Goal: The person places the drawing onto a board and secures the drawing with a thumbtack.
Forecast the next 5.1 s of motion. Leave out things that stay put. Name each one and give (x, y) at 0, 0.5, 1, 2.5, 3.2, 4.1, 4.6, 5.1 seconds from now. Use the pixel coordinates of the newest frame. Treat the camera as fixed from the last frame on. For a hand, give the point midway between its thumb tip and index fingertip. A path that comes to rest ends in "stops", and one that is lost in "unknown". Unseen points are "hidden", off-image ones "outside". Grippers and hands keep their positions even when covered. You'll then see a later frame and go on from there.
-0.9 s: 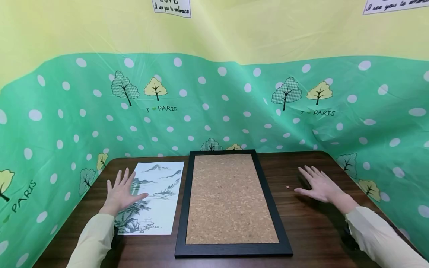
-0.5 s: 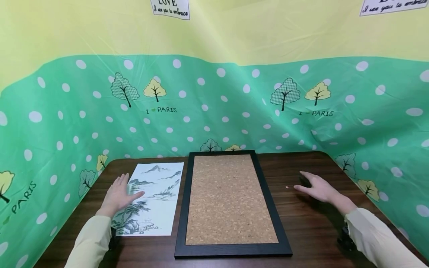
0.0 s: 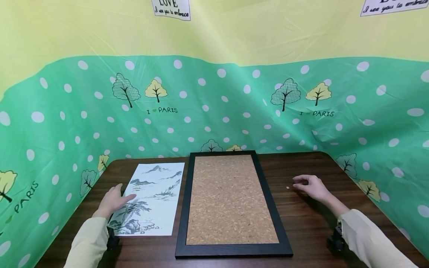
landscape ink drawing on white paper: (151, 197) (151, 197) (153, 197) (140, 187) (179, 175) (222, 191) (228, 195) (228, 196)
left hand: (132, 192) (130, 194) (132, 199) (117, 192) (158, 179) (201, 191) (205, 196) (205, 197)
right hand: (301, 183) (296, 187) (295, 188) (297, 186) (295, 183) (291, 184) stops

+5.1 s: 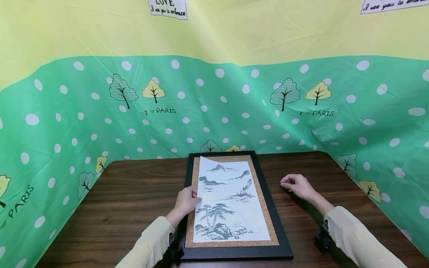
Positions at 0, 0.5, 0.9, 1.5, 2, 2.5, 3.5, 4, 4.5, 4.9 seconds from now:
small red thumbtack: (282, 184) (281, 181) (271, 173) (250, 164) (238, 165) (232, 164) (223, 163) stops
left hand: (204, 198) (192, 191) (191, 196) stops
right hand: (289, 185) (288, 182) (278, 174) (256, 166) (243, 168) (237, 166) (230, 164) (233, 161) (244, 162) (262, 166)

